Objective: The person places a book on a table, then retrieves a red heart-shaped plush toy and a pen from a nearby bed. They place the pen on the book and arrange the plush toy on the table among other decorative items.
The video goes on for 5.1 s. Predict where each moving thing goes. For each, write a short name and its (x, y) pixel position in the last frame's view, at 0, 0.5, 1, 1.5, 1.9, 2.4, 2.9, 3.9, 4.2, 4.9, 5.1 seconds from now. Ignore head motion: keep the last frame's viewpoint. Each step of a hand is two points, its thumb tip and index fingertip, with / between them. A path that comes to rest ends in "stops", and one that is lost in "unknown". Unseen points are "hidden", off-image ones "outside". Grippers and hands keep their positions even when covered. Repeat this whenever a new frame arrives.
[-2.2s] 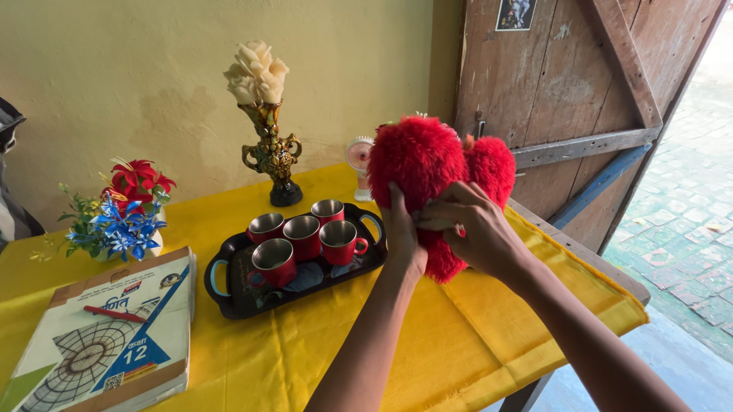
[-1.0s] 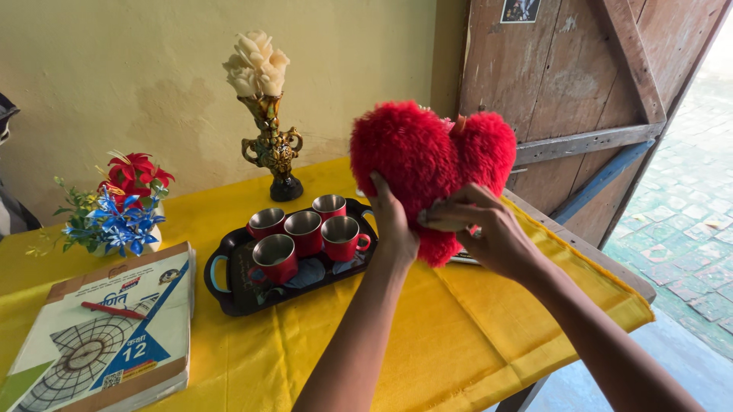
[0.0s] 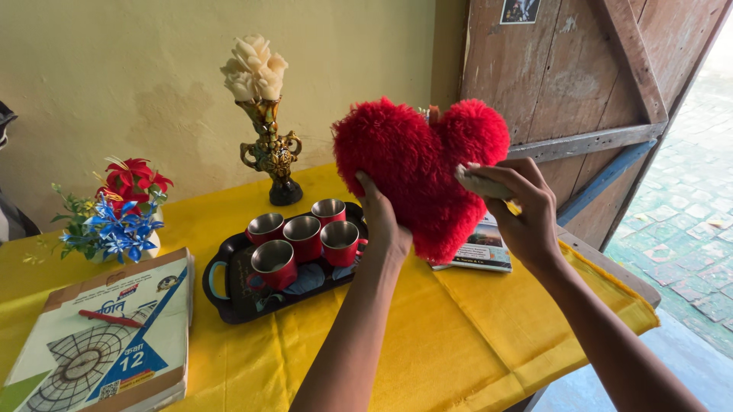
red heart-shaped plush toy: (421, 172) (427, 168) (426, 166) (428, 165) (461, 166) (461, 156) (446, 193) (426, 202) (444, 227) (453, 261) (450, 265)
small crumpled grey cloth: (481, 183) (517, 188) (516, 191) (491, 221) (519, 217) (511, 194) (501, 164) hidden hidden (482, 198) (460, 210)
left hand: (356, 171)/(367, 167) (355, 171)/(373, 165) (354, 170)/(368, 166) (351, 169)/(371, 164) (389, 157)/(375, 158) (514, 180)/(440, 145) (436, 182)/(437, 169) (382, 189)/(397, 175) (395, 206)/(409, 196) (424, 243)/(378, 227) (412, 245)/(382, 244)
right hand: (482, 198)/(467, 186) (504, 200)/(500, 182) (511, 200)/(504, 184) (494, 225)/(483, 207) (518, 187)/(514, 185) (486, 206)/(498, 206) (498, 159)/(503, 139) (489, 228)/(486, 218) (516, 214)/(509, 204) (483, 194)/(474, 182) (466, 199)/(454, 196)

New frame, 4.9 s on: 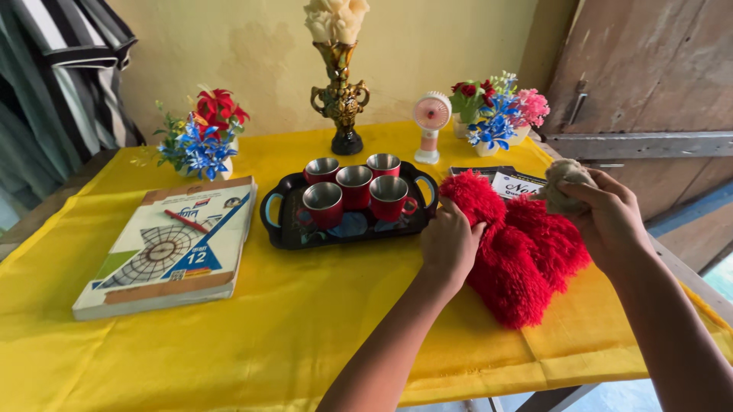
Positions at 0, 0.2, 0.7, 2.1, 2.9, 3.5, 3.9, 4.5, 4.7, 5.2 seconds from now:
small crumpled grey cloth: (565, 187) (535, 195) (455, 224) outside outside outside hidden hidden hidden hidden
left hand: (485, 224)/(439, 198) (471, 223)/(439, 216) (478, 230)/(452, 197) outside outside outside outside/(155, 408) (364, 264)/(367, 257) (385, 254)/(387, 249) (400, 241)/(404, 239)
right hand: (567, 183)/(560, 168) (545, 185)/(532, 180) (475, 214)/(460, 204) outside outside outside outside/(217, 401) (475, 204)/(465, 198) (515, 184)/(512, 176) (508, 197)/(494, 186)

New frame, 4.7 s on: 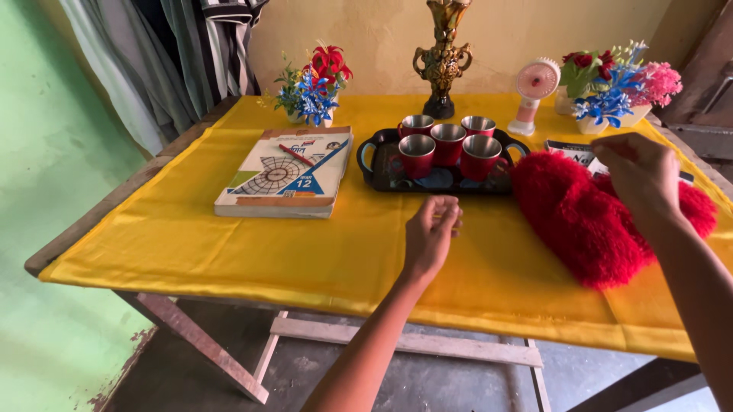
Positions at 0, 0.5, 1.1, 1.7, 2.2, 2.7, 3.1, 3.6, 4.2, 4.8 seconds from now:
red heart-shaped plush toy: (598, 217) (589, 218) (599, 211) (511, 155) (433, 107) (409, 91) (400, 95) (430, 89) (434, 93) (439, 92)
left hand: (456, 206)/(458, 203) (470, 199)/(473, 198) (468, 203)/(472, 201) (460, 148)/(448, 126) (369, 111)/(363, 88) (343, 96)/(338, 76) (334, 93)/(321, 76) (367, 85)/(341, 78) (439, 59)/(423, 18) (485, 76)/(464, 18)
right hand: (600, 154)/(599, 147) (589, 174)/(575, 163) (585, 151)/(578, 149) (518, 83)/(515, 74) (400, 169)/(376, 115) (380, 147)/(356, 114) (462, 93)/(474, 57) (466, 96)/(474, 66) (460, 111)/(470, 78) (472, 109)/(462, 103)

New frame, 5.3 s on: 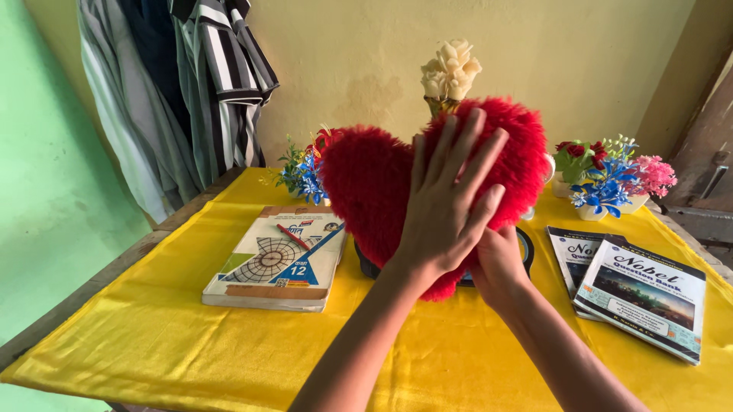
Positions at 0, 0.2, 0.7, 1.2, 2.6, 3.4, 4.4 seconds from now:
red heart-shaped plush toy: (435, 192) (435, 192) (444, 192) (448, 179) (400, 178) (401, 187) (442, 223)
left hand: (496, 187)/(496, 132) (537, 235)/(555, 199) (561, 255)/(578, 212) (541, 230)/(554, 203) (334, 161)/(317, 150) (350, 167)/(320, 158) (403, 194)/(383, 177)
right hand: (479, 209)/(473, 188) (511, 212)/(496, 182) (514, 209)/(531, 185) (505, 199)/(488, 180) (451, 193)/(444, 180) (467, 186)/(478, 160) (446, 221)/(459, 173)

